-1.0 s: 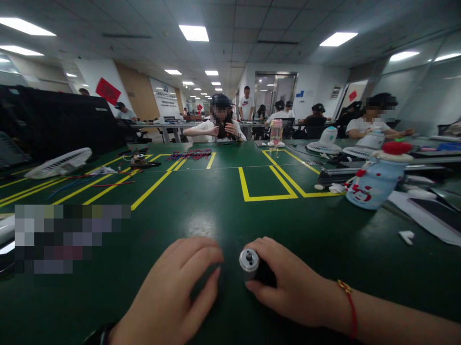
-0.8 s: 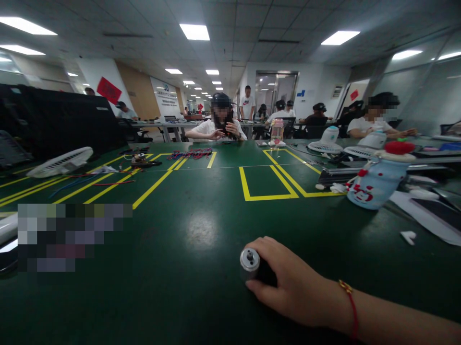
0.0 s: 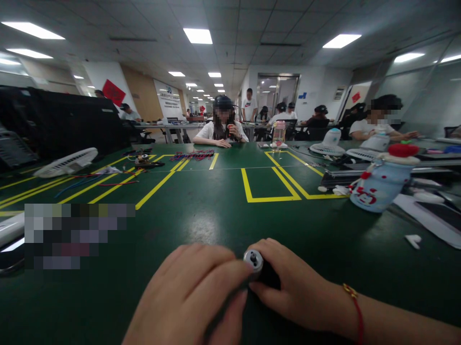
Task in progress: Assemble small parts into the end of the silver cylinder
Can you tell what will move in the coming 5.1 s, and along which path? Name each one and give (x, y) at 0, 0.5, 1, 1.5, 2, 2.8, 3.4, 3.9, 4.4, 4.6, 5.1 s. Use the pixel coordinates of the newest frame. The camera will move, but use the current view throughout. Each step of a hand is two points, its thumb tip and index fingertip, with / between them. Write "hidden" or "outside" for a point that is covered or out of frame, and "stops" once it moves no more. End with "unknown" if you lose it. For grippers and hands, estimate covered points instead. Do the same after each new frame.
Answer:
small metal ring: (254, 256) (253, 257) (254, 257) (248, 244) (232, 277) (253, 251) (255, 255) (252, 253) (250, 250) (249, 249) (229, 275)
left hand: (232, 287)/(243, 265) (255, 260)/(260, 254) (252, 262)/(257, 260) (247, 245)/(248, 248) (227, 275)/(234, 276) (244, 249)/(255, 248) (249, 256)/(261, 251) (250, 260)/(259, 251) (250, 254)/(259, 257) (242, 251)/(252, 255) (220, 272)/(236, 275)

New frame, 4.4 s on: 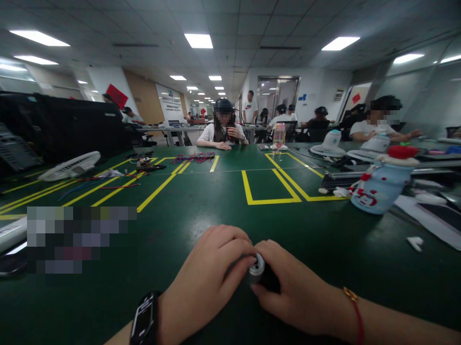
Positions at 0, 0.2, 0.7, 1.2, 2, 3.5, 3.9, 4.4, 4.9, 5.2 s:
small metal ring: (250, 253) (249, 252) (230, 277) hidden hidden (230, 278) (229, 278) (250, 253) stops
left hand: (250, 257)/(259, 260) (242, 253)/(252, 257) (221, 275)/(236, 278) (223, 277)/(232, 279) (247, 257)/(264, 261) (226, 275)/(235, 278) (223, 279)/(233, 274) (239, 254)/(256, 255) (244, 257)/(263, 245) (246, 250)/(257, 254)

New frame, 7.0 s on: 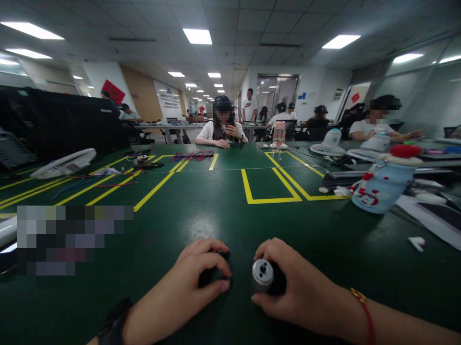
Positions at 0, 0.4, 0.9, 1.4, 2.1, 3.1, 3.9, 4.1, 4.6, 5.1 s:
small metal ring: (229, 280) (251, 250) (256, 259) (257, 263) (257, 263) (257, 263) (257, 263) (257, 263) (231, 281) (262, 260)
left hand: (225, 282)/(230, 281) (241, 251)/(254, 250) (248, 256)/(260, 261) (241, 255)/(256, 251) (237, 285)/(248, 266) (231, 280)/(238, 283) (219, 324)/(231, 251) (223, 308)/(231, 259) (229, 282)/(235, 277) (252, 259)/(268, 259)

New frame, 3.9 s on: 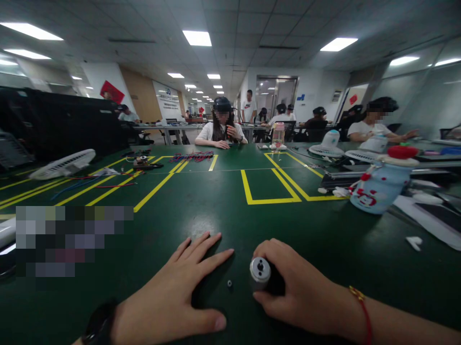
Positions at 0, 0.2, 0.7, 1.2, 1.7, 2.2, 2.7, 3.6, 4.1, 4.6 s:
small metal ring: (229, 284) (229, 284) (232, 281) (261, 259) (264, 264) (262, 264) (262, 264) (248, 258) (231, 281) (231, 281)
left hand: (220, 323)/(231, 251) (224, 308)/(232, 259) (230, 282)/(235, 277) (253, 259)/(268, 259) (257, 262)/(271, 265) (231, 284)/(237, 243) (224, 308)/(234, 254) (243, 260)/(251, 261) (227, 286)/(237, 263) (217, 303)/(226, 249)

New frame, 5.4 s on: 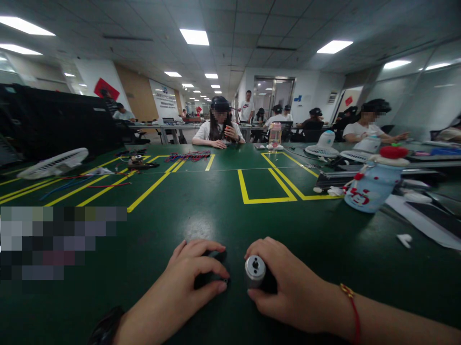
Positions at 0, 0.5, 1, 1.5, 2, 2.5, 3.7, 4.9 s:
small metal ring: (226, 281) (226, 282) (256, 254) (255, 263) (255, 262) (255, 262) (255, 262) (251, 256)
left hand: (220, 283)/(228, 281) (220, 284)/(227, 281) (246, 254)/(257, 255) (246, 269)/(259, 263) (220, 318)/(229, 250) (221, 320)/(230, 253) (243, 267)/(252, 247) (248, 254)/(253, 259)
right hand: (261, 291)/(251, 269) (260, 293)/(252, 270) (258, 293)/(252, 271) (259, 293)/(252, 273) (259, 294)/(249, 268) (261, 293)/(249, 271) (252, 295)/(252, 269) (251, 295)/(249, 268)

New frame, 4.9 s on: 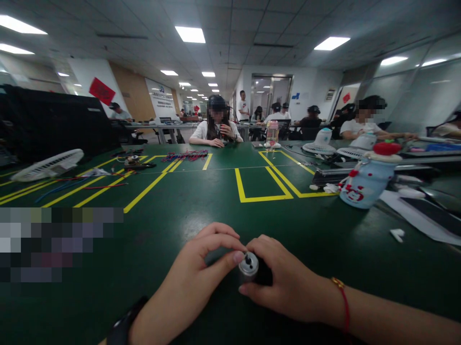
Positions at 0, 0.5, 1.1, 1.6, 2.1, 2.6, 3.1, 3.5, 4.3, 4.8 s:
small metal ring: (245, 254) (220, 278) (219, 278) (219, 278) (227, 257) (251, 260) stops
left hand: (242, 252)/(246, 256) (217, 275)/(221, 279) (205, 293)/(215, 248) (218, 288)/(222, 272) (220, 259)/(228, 257) (243, 257)/(258, 259) (208, 269)/(222, 255) (215, 282)/(227, 256) (240, 269)/(254, 257) (235, 272)/(252, 260)

